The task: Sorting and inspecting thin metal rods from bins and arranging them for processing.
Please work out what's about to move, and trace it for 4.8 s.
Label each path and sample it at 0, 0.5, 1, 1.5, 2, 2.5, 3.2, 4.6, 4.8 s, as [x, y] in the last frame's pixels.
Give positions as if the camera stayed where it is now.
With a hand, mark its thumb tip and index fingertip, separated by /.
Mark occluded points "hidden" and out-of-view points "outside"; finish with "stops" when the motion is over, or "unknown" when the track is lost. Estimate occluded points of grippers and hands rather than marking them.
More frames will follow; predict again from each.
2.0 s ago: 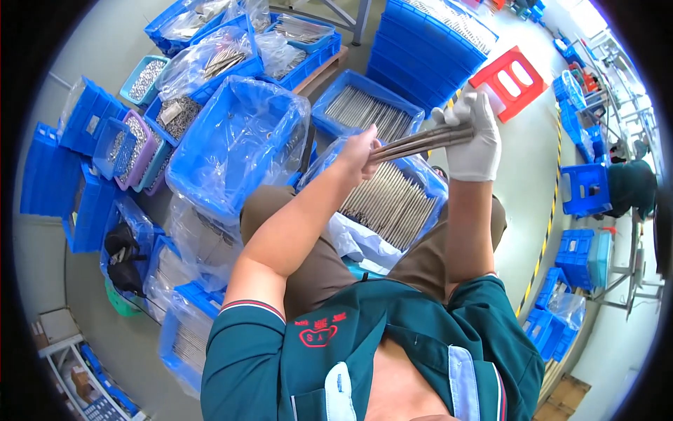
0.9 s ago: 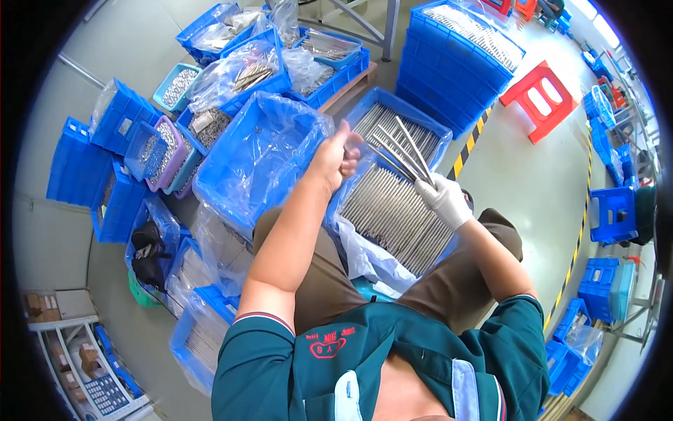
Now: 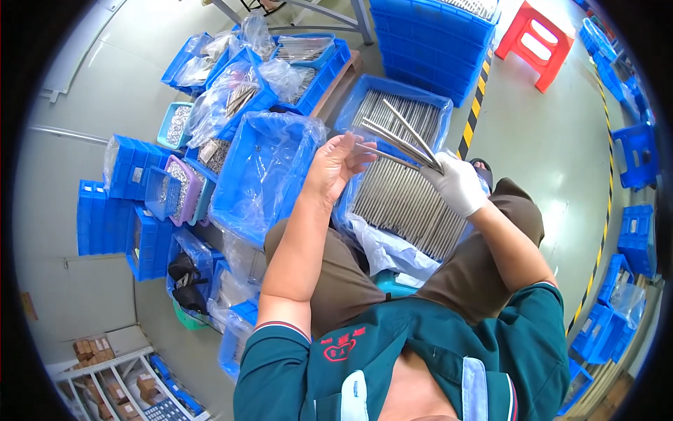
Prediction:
bunch of thin metal rods: [408, 149] [408, 151] [402, 160] [401, 165] [401, 166] [403, 166] [398, 176] [391, 198] [389, 203]
left hand: [348, 134]/[360, 141] [365, 146]/[367, 142] [351, 138]/[358, 139] [367, 155]/[371, 148] [347, 137]/[356, 137] [357, 148]/[359, 140] [347, 138]/[354, 137] [359, 152]/[364, 143] [363, 157]/[369, 147]
right hand: [424, 171]/[431, 165] [422, 172]/[425, 168] [418, 181]/[421, 185] [416, 184]/[418, 185] [416, 181]/[420, 189] [420, 180]/[426, 179] [414, 187]/[420, 189] [407, 208]/[412, 208] [403, 212]/[410, 217]

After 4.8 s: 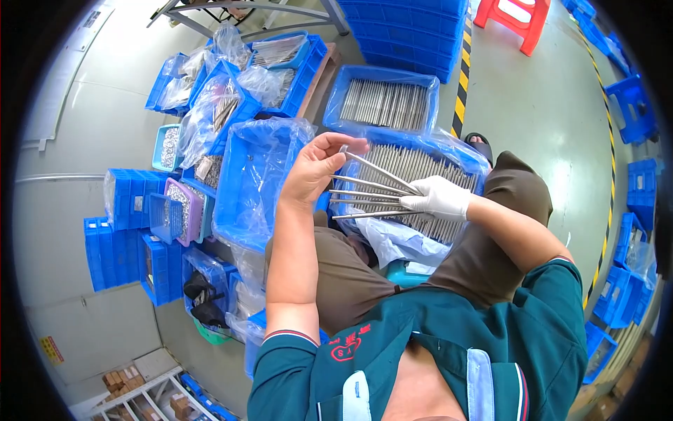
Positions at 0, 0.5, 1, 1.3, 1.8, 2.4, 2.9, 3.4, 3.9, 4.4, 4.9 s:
bunch of thin metal rods: [385, 195] [386, 188] [403, 153] [404, 115] [398, 107] [402, 116] hidden hidden hidden hidden hidden
small metal ring gauge: [344, 149] [340, 147] [318, 137] [305, 132] [289, 135] [287, 136] [291, 141] [293, 153] [302, 146] [306, 147] [289, 153]
left hand: [348, 154]/[353, 142] [342, 142]/[346, 141] [296, 123]/[307, 126] [294, 128]/[308, 127] [277, 131]/[298, 134] [274, 132]/[297, 135] [278, 136]/[299, 133] [298, 124]/[308, 123] [294, 134]/[302, 138] [298, 135]/[307, 138] [282, 141]/[290, 142]
right hand: [400, 202]/[410, 205] [400, 197]/[410, 198] [415, 163]/[414, 173] [402, 122]/[400, 127] [390, 108]/[387, 111] [397, 109]/[400, 110] [394, 100]/[399, 96] [473, 182]/[474, 178] [443, 201]/[453, 200] [440, 191]/[452, 188] [445, 189]/[455, 187]

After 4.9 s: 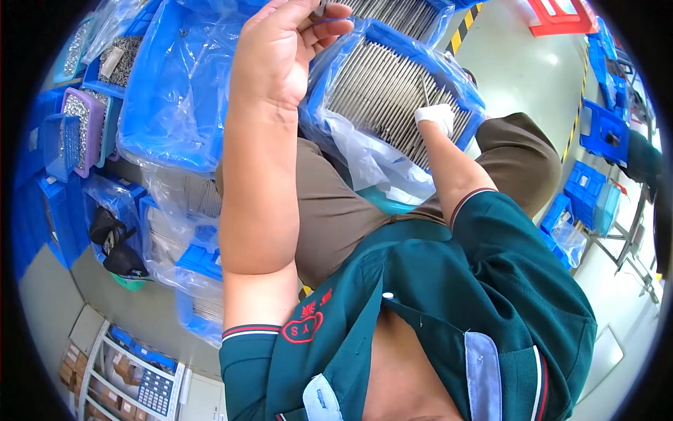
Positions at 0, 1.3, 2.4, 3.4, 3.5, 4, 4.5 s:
bunch of thin metal rods: [428, 111] [432, 119] [513, 13] [472, 56] [470, 55] [462, 55] [465, 54]
small metal ring gauge: [320, 6] [342, 9] [403, 3] [430, 19] [430, 20] [423, 16] [424, 16]
left hand: outside outside/[350, 5] outside [439, 22]/[444, 24] [441, 19]/[443, 26] [443, 23]/[436, 23] [443, 22]/[436, 25]
right hand: [430, 114]/[439, 115] [423, 105]/[426, 112] [475, 45]/[471, 62] [477, 89]/[464, 96] [475, 90]/[463, 97] [465, 96]/[456, 95] [466, 95]/[456, 93]

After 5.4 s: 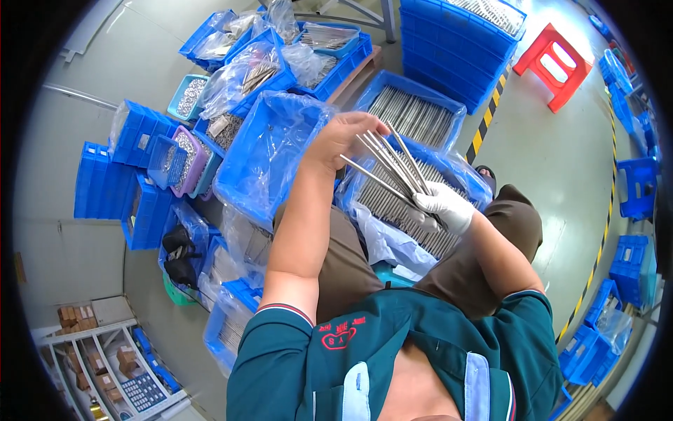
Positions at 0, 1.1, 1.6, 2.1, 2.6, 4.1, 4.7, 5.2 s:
bunch of thin metal rods: [401, 175] [413, 157] [403, 173] [406, 175] [432, 156] [419, 100] [430, 135] [420, 149]
small metal ring gauge: hidden hidden hidden hidden hidden hidden [348, 123] [358, 133]
left hand: [376, 117]/[383, 130] [309, 96]/[319, 112] [375, 131]/[385, 137] [382, 131]/[388, 144] [377, 124]/[376, 127] [379, 127]/[383, 130] [356, 120]/[356, 114] [354, 123]/[367, 131]
right hand: [416, 197]/[418, 212] [421, 176]/[412, 182] [415, 180]/[409, 200] [415, 183]/[414, 201] [430, 172]/[426, 184] [398, 128]/[398, 141] [434, 163]/[436, 167] [432, 173]/[436, 175]

